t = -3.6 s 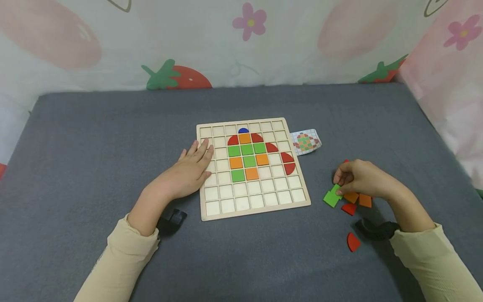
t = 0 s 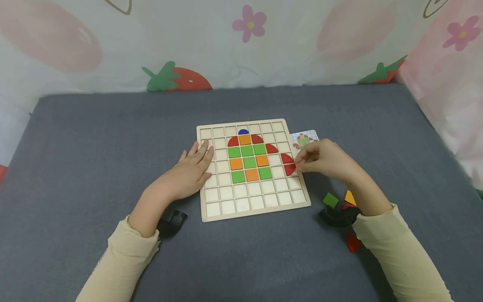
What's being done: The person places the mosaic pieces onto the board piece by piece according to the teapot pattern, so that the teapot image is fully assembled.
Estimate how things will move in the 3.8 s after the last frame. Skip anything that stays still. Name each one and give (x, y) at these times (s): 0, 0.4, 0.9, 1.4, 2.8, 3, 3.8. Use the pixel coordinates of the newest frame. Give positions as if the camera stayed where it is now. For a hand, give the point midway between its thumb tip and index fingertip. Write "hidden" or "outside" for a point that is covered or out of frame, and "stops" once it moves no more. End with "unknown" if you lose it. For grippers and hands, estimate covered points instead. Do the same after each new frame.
orange square tile: (350, 198) (350, 198) (350, 198) (351, 196) (347, 193) (343, 190) (297, 181)
right hand: (289, 166) (316, 172) (338, 186) (339, 192) (337, 191) (333, 188) (292, 178)

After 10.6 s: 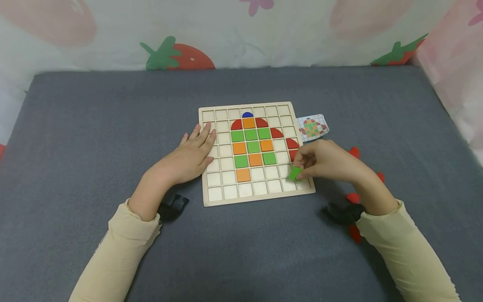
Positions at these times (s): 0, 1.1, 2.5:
green square tile: (295, 173) (257, 170) (257, 173)
right hand: (291, 173) (254, 169) (260, 167)

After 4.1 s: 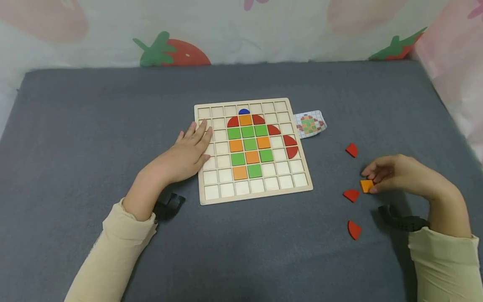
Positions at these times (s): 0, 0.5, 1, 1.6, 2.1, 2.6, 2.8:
orange square tile: (367, 186) (366, 186) (358, 182) (344, 173) (310, 168) (287, 166) hidden
right hand: (354, 181) (354, 185) (347, 181) (334, 172) (304, 166) (284, 164) unknown

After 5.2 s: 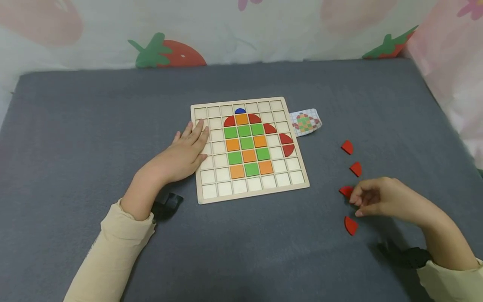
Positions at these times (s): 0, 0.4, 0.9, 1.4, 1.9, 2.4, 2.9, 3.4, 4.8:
red quarter-circle tile: (350, 226) (349, 224) (345, 221) (327, 208) (298, 176) (282, 165) stops
right hand: (342, 206) (340, 221) (335, 218) (318, 208) (293, 178) (279, 166) (275, 164) (273, 163) (338, 147)

